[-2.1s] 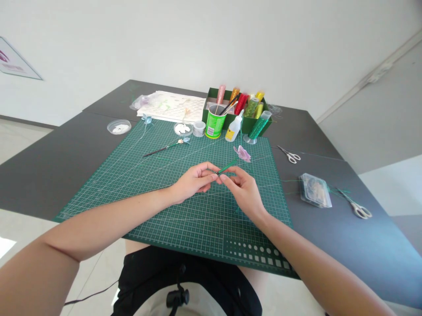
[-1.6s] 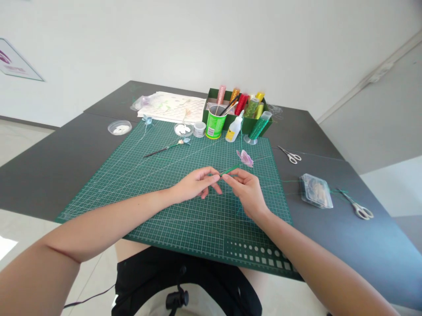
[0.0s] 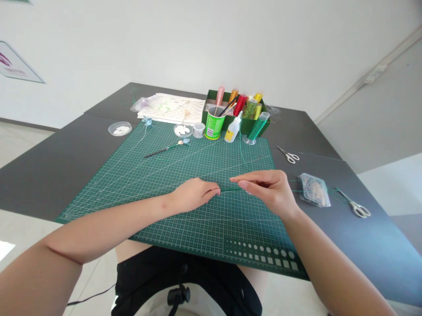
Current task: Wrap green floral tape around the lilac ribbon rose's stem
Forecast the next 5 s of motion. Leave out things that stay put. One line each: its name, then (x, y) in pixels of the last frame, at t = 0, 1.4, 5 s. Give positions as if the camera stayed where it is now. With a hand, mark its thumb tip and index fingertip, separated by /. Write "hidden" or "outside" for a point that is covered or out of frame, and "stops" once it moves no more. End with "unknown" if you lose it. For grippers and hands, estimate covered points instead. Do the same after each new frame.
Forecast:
lilac ribbon rose with green stem: (234, 189) (237, 174) (197, 131)
thin green floral tape strand: (230, 181) (226, 171) hidden
left hand: (220, 191)/(217, 199) (218, 181)/(221, 172) (192, 145)/(195, 144)
right hand: (234, 182)/(228, 182) (230, 173)/(226, 173) unknown

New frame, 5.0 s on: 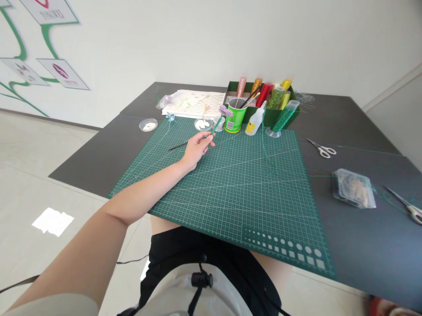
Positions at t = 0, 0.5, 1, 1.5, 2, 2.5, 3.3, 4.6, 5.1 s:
lilac ribbon rose with green stem: (218, 123) (219, 123) (233, 135) (241, 142) (244, 155) (253, 184) (263, 188) (209, 123) (222, 129)
thin green floral tape strand: hidden hidden (284, 150) (238, 153) (235, 165) (254, 162) (251, 154) (321, 145) (266, 155)
left hand: (213, 136)/(216, 136) (214, 136)/(216, 136) (226, 145)/(228, 145) (232, 154)/(233, 154) (232, 162)/(234, 162) (237, 183)/(242, 181) (241, 186)/(242, 185) (208, 135)/(210, 131) (219, 141)/(221, 138)

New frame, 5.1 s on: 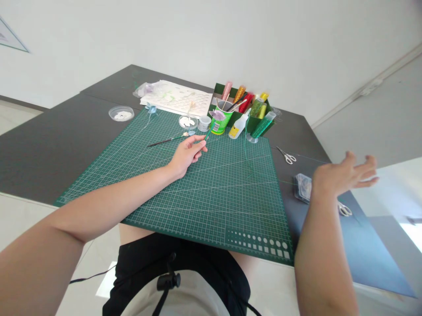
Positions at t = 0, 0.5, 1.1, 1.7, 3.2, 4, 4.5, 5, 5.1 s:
lilac ribbon rose with green stem: (210, 131) (230, 147) (238, 163) (231, 153) (240, 195) (247, 194) (230, 143) (203, 122) (204, 121)
thin green floral tape strand: (249, 160) (224, 158) (226, 168) (222, 165) (237, 163) (231, 164) (228, 167) (277, 143) (294, 149)
left hand: (206, 142)/(208, 139) (222, 159)/(224, 158) (227, 171)/(220, 172) (220, 160)/(217, 162) (225, 194)/(222, 197) (227, 197)/(225, 196) (218, 157)/(219, 153) (199, 136)/(198, 133) (199, 136)/(199, 133)
right hand: (327, 161)/(339, 152) (223, 159)/(218, 153) (221, 163)/(225, 167) (222, 165)/(221, 167) (242, 162)/(237, 162) (234, 162)/(230, 164) (231, 168)/(228, 170) (301, 147)/(299, 145) (326, 157)/(326, 153)

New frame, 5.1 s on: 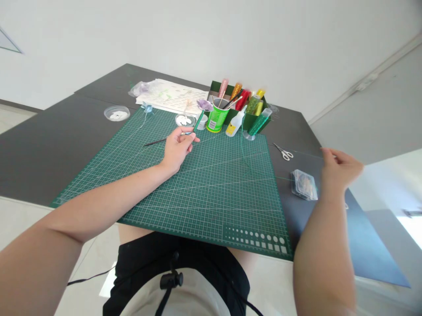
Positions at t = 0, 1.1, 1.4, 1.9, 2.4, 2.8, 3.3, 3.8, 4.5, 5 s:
lilac ribbon rose with green stem: (199, 119) (227, 149) (229, 152) (228, 150) (232, 152) (233, 154) (231, 152) (240, 173) (228, 151) (229, 175)
thin green floral tape strand: (290, 145) (218, 159) (220, 159) (220, 159) (221, 162) (221, 162) (220, 161) (221, 162) (217, 164) (226, 167)
left hand: (195, 135)/(195, 132) (217, 162)/(221, 157) (217, 164)/(221, 158) (215, 164)/(216, 156) (217, 158)/(218, 159) (220, 163)/(218, 161) (217, 160)/(215, 160) (223, 176)/(221, 176) (214, 158)/(213, 157) (215, 173)/(215, 176)
right hand: (321, 152)/(322, 148) (216, 161)/(207, 153) (219, 157)/(218, 160) (218, 159)/(219, 159) (219, 160)/(221, 164) (220, 161)/(221, 163) (221, 161)/(219, 163) (222, 163)/(220, 163) (219, 168)/(215, 168) (230, 168)/(226, 168)

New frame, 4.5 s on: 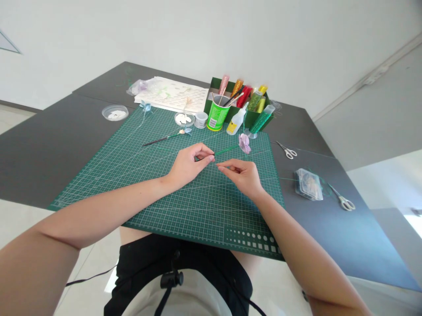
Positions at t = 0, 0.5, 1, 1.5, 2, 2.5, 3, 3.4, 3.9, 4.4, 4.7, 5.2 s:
lilac ribbon rose with green stem: (229, 150) (230, 175) (239, 193) (242, 189) (235, 154) (224, 146) (226, 163) (242, 196) (246, 198) (240, 167) (226, 142) (231, 150)
thin green floral tape strand: (218, 164) (227, 167) (233, 154) (231, 156) (222, 168) (224, 182) (232, 190) (236, 167) (230, 160) (228, 162) (230, 160) (223, 160)
left hand: (214, 157)/(213, 157) (215, 173)/(215, 176) (221, 188)/(221, 190) (223, 186)/(224, 187) (218, 161)/(219, 156) (210, 154)/(211, 152) (213, 166)/(215, 167) (224, 196)/(225, 195) (226, 196)/(227, 196) (224, 174)/(225, 168) (216, 156)/(215, 152) (221, 163)/(221, 162)
right hand: (220, 168)/(216, 168) (231, 168)/(227, 168) (238, 156)/(233, 155) (235, 157)/(230, 156) (225, 170)/(222, 171) (227, 185)/(224, 187) (237, 194)/(232, 193) (240, 170)/(240, 168) (234, 161)/(230, 159) (231, 163)/(229, 164) (235, 160)/(231, 162) (229, 157)/(223, 151)

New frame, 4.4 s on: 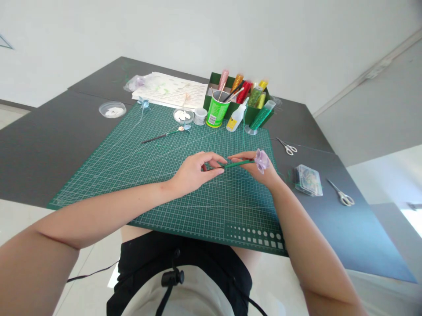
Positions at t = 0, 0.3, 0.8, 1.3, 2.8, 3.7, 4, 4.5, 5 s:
lilac ribbon rose with green stem: (240, 163) (226, 139) (231, 147) (232, 150) (232, 174) (241, 192) (243, 184) (241, 176) (237, 166)
thin green floral tape strand: (228, 159) (230, 156) (223, 157) (222, 161) (231, 164) (233, 150) (230, 155) (227, 160) (225, 162)
left hand: (224, 170)/(225, 164) (216, 152)/(215, 149) (221, 160)/(221, 159) (222, 162)/(221, 167) (219, 175)/(217, 183) (224, 189)/(226, 188) (225, 184)/(228, 182) (225, 177)/(224, 176) (220, 172)/(218, 171)
right hand: (231, 160)/(229, 161) (235, 157)/(231, 158) (229, 154)/(223, 148) (220, 159)/(220, 160) (236, 166)/(232, 163) (238, 152)/(233, 151) (234, 155)/(229, 154) (229, 159)/(226, 161) (227, 163)/(225, 165)

